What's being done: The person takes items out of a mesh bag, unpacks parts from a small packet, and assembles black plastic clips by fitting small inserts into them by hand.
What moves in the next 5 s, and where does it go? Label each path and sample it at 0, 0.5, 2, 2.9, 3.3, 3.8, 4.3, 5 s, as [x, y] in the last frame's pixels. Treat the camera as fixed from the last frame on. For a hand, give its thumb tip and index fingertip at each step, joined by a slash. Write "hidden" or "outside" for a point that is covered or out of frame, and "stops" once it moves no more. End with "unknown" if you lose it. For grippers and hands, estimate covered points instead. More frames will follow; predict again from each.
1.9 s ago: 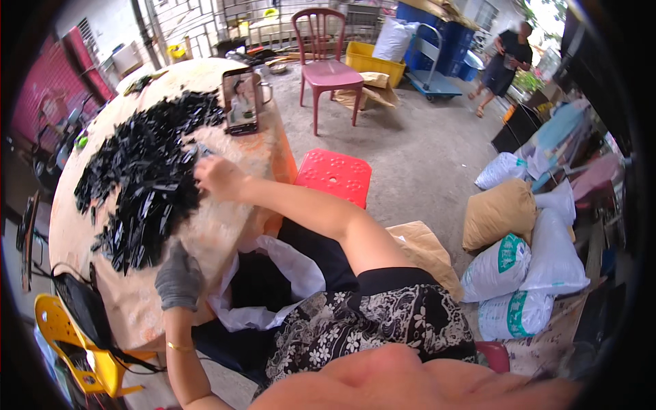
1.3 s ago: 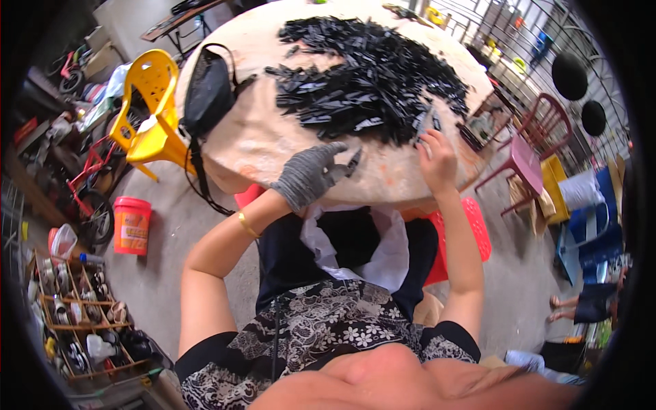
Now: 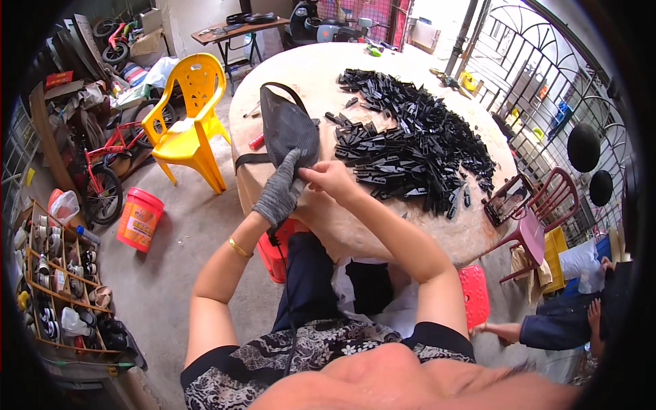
black mesh bag: [288, 128] [308, 151] [310, 154] [313, 153] [322, 148] [315, 150] stops
white tissue wrapper: hidden hidden hidden hidden [371, 147] [424, 180] [446, 196] [445, 192]
left hand: [303, 179]/[296, 151] [307, 217]/[318, 191] [303, 123]/[297, 120] [303, 114]/[300, 113] [318, 135]/[317, 122] [429, 176]/[427, 175] [446, 184]/[446, 187] [434, 181]/[436, 182]
right hand: [300, 170]/[307, 183] [337, 203]/[344, 195] [332, 133]/[332, 128] [303, 121]/[303, 122] [383, 139]/[375, 135] [434, 179]/[430, 168] [457, 195]/[456, 186] [460, 192]/[453, 191]

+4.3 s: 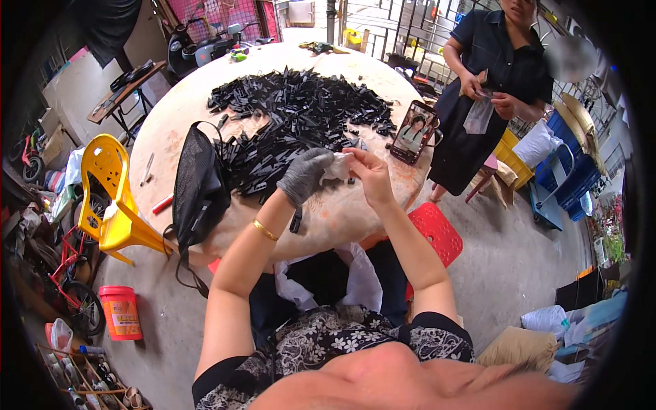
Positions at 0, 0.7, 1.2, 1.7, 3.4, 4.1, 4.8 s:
white tissue wrapper: [337, 166] [335, 161] [340, 166] [335, 164] [342, 183] [347, 193] [346, 194]
left hand: [330, 155]/[333, 158] [319, 157]/[324, 156] [336, 173]/[338, 169] [334, 169]/[337, 171] [339, 183]/[344, 172] [343, 193]/[350, 183] [345, 194]/[350, 189]
right hand: [348, 159]/[343, 151] [350, 155]/[344, 156] [351, 152]/[344, 153] [343, 172]/[344, 165] [471, 127]/[469, 128] [493, 124]/[492, 126] [480, 133]/[484, 135]

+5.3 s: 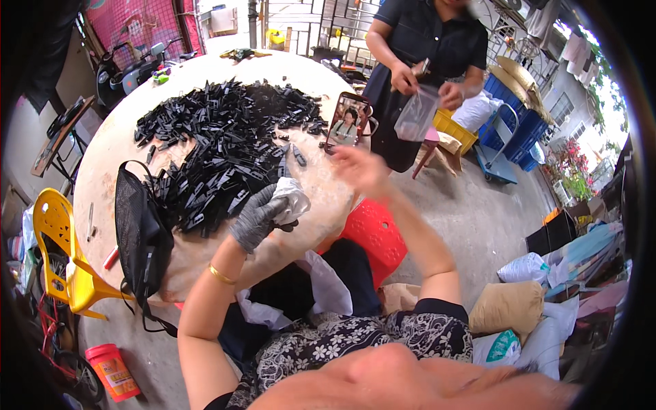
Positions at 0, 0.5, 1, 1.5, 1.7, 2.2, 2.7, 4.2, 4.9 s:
white tissue wrapper: [290, 200] [282, 196] [273, 202] [297, 195] [298, 189] [288, 197] [290, 202] hidden [294, 187]
left hand: [282, 200]/[290, 188] [278, 194]/[282, 183] [266, 189]/[271, 176] [287, 183]/[286, 163] [279, 181]/[271, 161] [187, 249]/[160, 218] [146, 262]/[124, 246] [157, 259]/[130, 243] [279, 188]/[276, 167]
right hand: [337, 172]/[335, 152] [300, 193]/[292, 182] [283, 208]/[284, 191] [307, 191]/[307, 187] [307, 189]/[302, 180] [288, 195]/[291, 174] [240, 226]/[230, 220] [238, 189]/[231, 181] [300, 196]/[301, 186]

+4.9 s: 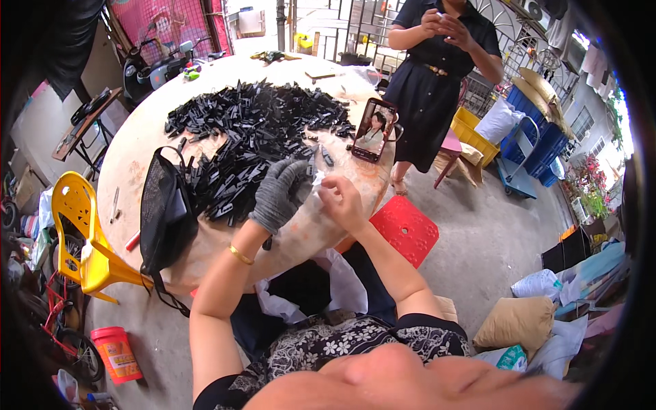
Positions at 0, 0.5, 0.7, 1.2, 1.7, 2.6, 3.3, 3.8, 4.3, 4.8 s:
white tissue wrapper: [319, 184] [319, 178] [307, 179] [299, 185] [313, 184] [324, 196] [334, 183] stops
black plastic clip: [268, 243] [268, 243] [268, 243] [268, 243] [268, 243] [268, 243] [268, 243] [268, 226] [276, 200] [283, 200]
left hand: [304, 184]/[303, 164] [303, 179]/[295, 157] [307, 183]/[303, 164] [287, 168]/[293, 166] [292, 172]/[296, 171] [298, 180]/[290, 172] [273, 208]/[261, 204] [270, 229]/[269, 223] [272, 203]/[280, 200] [287, 206]/[290, 198]
right hand: [323, 194]/[325, 184] [337, 169]/[331, 165] [322, 170]/[315, 166] [317, 193]/[319, 163] [333, 178]/[328, 174] [351, 187]/[351, 180] [362, 160]/[362, 150] [306, 208]/[303, 203] [322, 158]/[318, 152] [301, 151]/[298, 146]

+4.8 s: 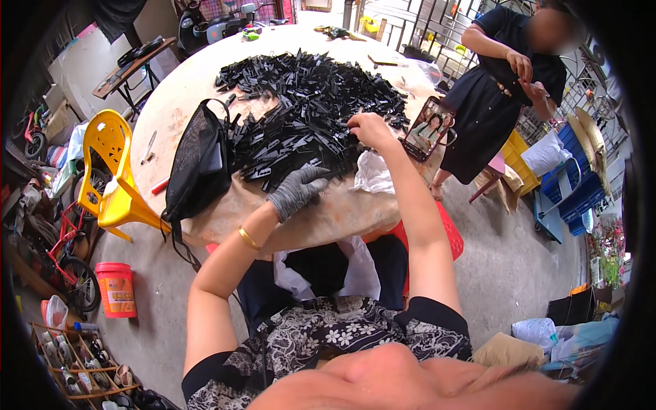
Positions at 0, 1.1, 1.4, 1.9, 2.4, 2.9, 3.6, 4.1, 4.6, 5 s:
black plastic clip: [326, 176] [306, 191] [297, 197] [305, 212] [308, 214] [311, 214] [316, 213] [322, 237] [346, 251] hidden
left hand: [327, 184]/[332, 176] [302, 198]/[301, 187] [294, 201]/[292, 194] [297, 221]/[298, 208] [304, 220]/[299, 214] [314, 216]/[307, 213] [303, 216]/[318, 191] [327, 250]/[320, 226] [335, 259]/[342, 245] [358, 258]/[361, 253]
right hand: [352, 132]/[350, 126] [326, 211]/[324, 202] [322, 217]/[321, 209] [328, 214]/[325, 208] [326, 219]/[323, 213] [323, 222]/[325, 213] [323, 223]/[320, 210] [329, 243]/[327, 231] [354, 254]/[352, 244] [389, 178]/[383, 173]

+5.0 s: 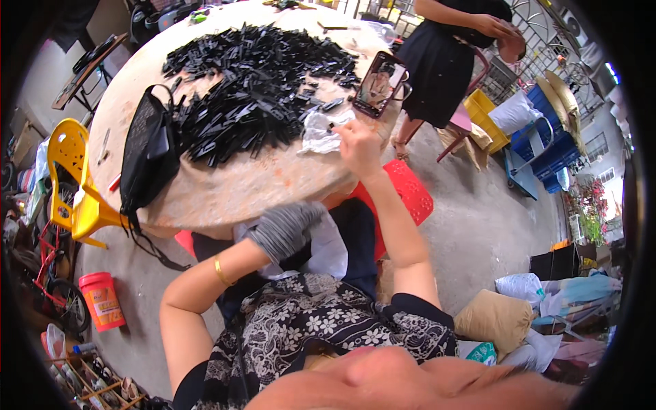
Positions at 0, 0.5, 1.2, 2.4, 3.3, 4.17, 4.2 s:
white tissue wrapper: [324, 132] [329, 134] [329, 135] [328, 139] [346, 136] [327, 148] [326, 148]
left hand: [317, 225]/[320, 218] [316, 124]/[305, 118] [319, 123]/[309, 120] [318, 123]/[311, 120] [329, 149]/[333, 146] [321, 137]/[317, 120] [321, 139]/[316, 122]
right hand: [343, 138]/[336, 133] [339, 136]/[338, 132] [336, 130]/[340, 130] [338, 138]/[340, 133] [356, 131]/[358, 116] [337, 140]/[336, 136] [335, 142]/[334, 138]

